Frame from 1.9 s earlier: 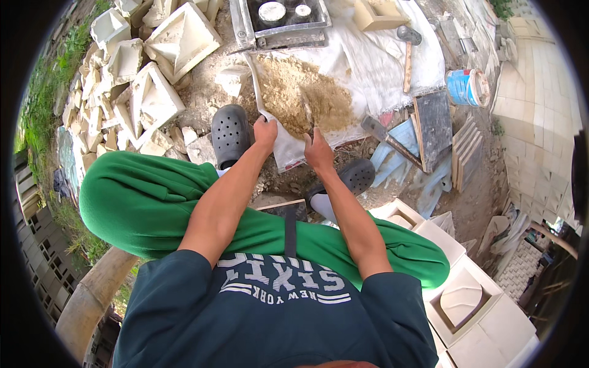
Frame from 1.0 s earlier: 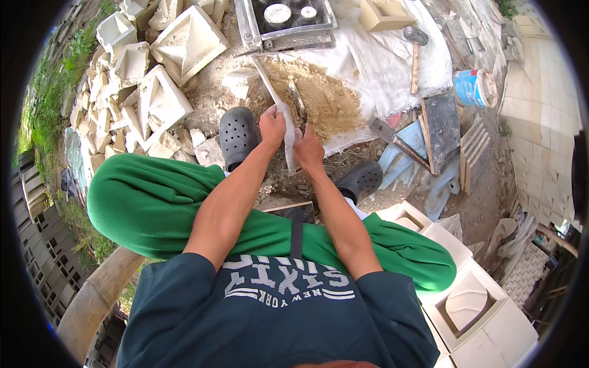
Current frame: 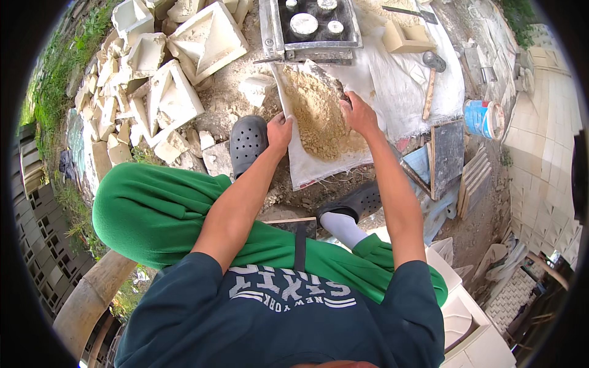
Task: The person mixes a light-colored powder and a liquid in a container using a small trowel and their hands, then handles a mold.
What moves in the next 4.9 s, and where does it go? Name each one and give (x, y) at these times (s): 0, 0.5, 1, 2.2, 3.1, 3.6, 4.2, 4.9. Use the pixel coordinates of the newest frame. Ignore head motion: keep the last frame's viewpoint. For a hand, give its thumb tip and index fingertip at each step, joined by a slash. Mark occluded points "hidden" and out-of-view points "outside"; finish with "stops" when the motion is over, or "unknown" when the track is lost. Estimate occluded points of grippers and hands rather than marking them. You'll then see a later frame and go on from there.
small metal trowel: (329, 85) (317, 72) (354, 90) (320, 131) (356, 120) (326, 131) (320, 132) (353, 170)
left hand: (290, 116)/(288, 113) (289, 117)/(288, 117) (290, 118)/(291, 120) (294, 130)/(294, 134) (300, 131)/(300, 136) (297, 130)/(298, 136) (295, 132)/(296, 136) (302, 145)/(299, 147)
right hand: (345, 99)/(350, 92) (329, 80)/(328, 71) (363, 102)/(364, 93) (319, 156)/(328, 151) (351, 138)/(351, 137) (332, 152)/(340, 147) (322, 155)/(329, 150) (371, 179)/(372, 186)

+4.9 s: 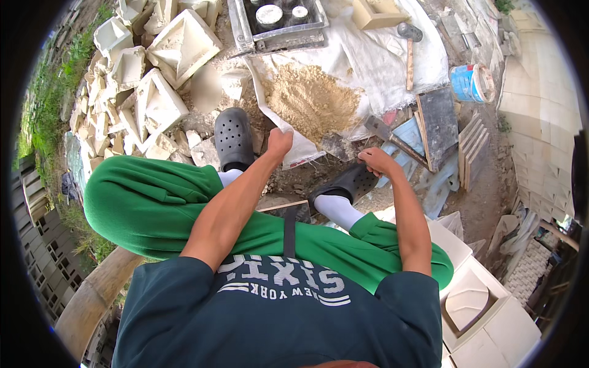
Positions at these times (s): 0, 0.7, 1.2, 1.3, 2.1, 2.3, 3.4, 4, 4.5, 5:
small metal trowel: (342, 150) (347, 140) (333, 141) (324, 140) (327, 105) (318, 102) (315, 96) (326, 71) (320, 71) (332, 70)
left hand: (289, 133)/(286, 136) (300, 124)/(300, 127) (285, 131)/(285, 133) (280, 126)/(280, 132) (286, 121)/(286, 126) (282, 122)/(283, 127) (278, 116)/(278, 122) (273, 112)/(275, 117) stops
right hand: (361, 157)/(364, 164) (363, 147)/(362, 155) (349, 150)/(350, 158) (335, 148)/(335, 156) (335, 125)/(344, 124) (319, 130)/(328, 126) (315, 118)/(323, 116) (326, 93)/(334, 92) (322, 90)/(331, 89) (346, 83)/(349, 80)

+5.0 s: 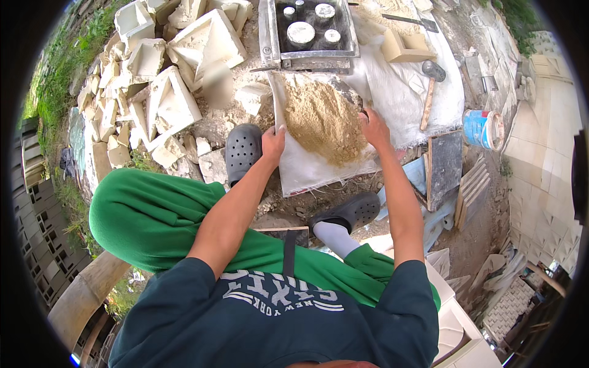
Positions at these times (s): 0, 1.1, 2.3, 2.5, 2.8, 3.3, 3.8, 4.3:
small metal trowel: (351, 98) (326, 104) (344, 121) (326, 119) (317, 129) (310, 138) (316, 152) (312, 155)
left hand: (284, 128)/(283, 132) (279, 124)/(282, 133) (294, 122)/(296, 127) (289, 124)/(292, 126) (289, 128)/(292, 130) (296, 153)/(296, 154) stops
right hand: (362, 114)/(365, 110) (345, 111)/(347, 106) (337, 143)/(339, 145) (327, 144)/(331, 146) (323, 152)/(328, 154) (316, 161)/(322, 162) (315, 179)/(321, 177) (314, 179)/(320, 176)

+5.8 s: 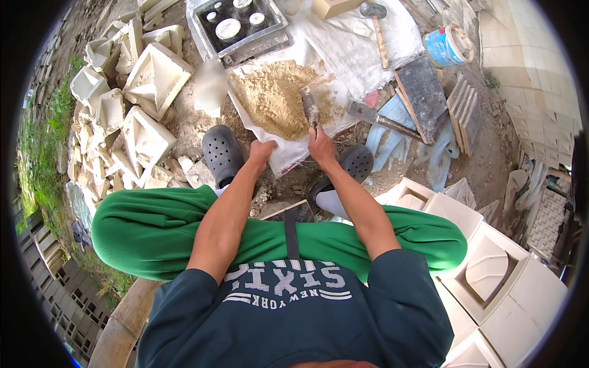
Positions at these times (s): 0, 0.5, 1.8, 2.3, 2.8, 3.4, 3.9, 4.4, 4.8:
small metal trowel: (311, 109) (318, 80) (301, 73) (311, 101) (281, 100) (276, 110) (286, 114) (293, 101) (287, 106)
left hand: (276, 144)/(274, 142) (276, 144)/(276, 142) (249, 122)/(253, 130) (248, 122)/(253, 125) (258, 117)/(261, 120) stops
right hand: (312, 129)/(315, 132) (324, 96)/(328, 98) (310, 88)/(317, 88) (310, 120)/(317, 122) (290, 125)/(298, 122) (285, 136)/(292, 132) (292, 151)/(298, 137) (287, 134)/(300, 135) (290, 136)/(302, 137)

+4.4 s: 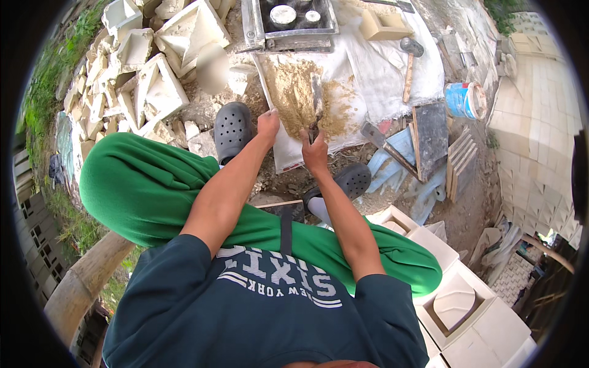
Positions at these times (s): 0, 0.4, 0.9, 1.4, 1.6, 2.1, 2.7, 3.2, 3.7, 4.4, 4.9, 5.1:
small metal trowel: (317, 103) (308, 106) (317, 101) (321, 100) (330, 79) (310, 77) (331, 88) (314, 106) (306, 119) (318, 122) (321, 112) (326, 110)
left hand: (276, 109)/(277, 112) (275, 109)/(276, 111) (272, 110)/(275, 115) (272, 100)/(274, 104) (269, 101)/(269, 102) (269, 107)/(272, 113) (278, 94)/(283, 97) (284, 128)/(281, 130) (284, 127)/(282, 129) (281, 127)/(280, 130) (279, 123)/(278, 127) (277, 118)/(274, 123)
right hand: (302, 132)/(311, 137) (302, 135)/(312, 140) (310, 129)/(314, 132) (322, 126)/(330, 129) (336, 100)/(342, 102) (322, 91)/(329, 90) (329, 112)/(338, 114) (314, 133)/(323, 137) (309, 142)/(319, 143) (314, 144)/(323, 145) (318, 133)/(327, 138) (318, 134)/(326, 140)

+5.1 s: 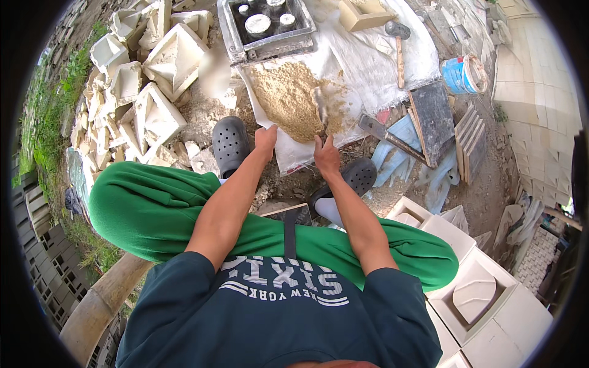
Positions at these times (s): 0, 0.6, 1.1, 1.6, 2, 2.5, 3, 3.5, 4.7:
small metal trowel: (321, 110) (321, 118) (326, 120) (360, 131) (355, 140) (323, 143) (311, 149) (307, 128) (302, 115)
left hand: (275, 126)/(274, 132) (276, 131)/(277, 134) (295, 152)/(291, 154) (292, 130)/(292, 135) (286, 139)/(286, 144) (285, 152)/(278, 157) (287, 154)/(278, 158) (290, 155)/(281, 156) (272, 131)/(274, 134)
right hand: (317, 136)/(326, 140) (311, 140)/(314, 149) (317, 143)/(321, 148) (366, 148)/(376, 141) (368, 158)/(374, 146) (333, 160)/(339, 151) (318, 163)/(325, 158) (304, 138)/(312, 137) (306, 145)/(313, 134)

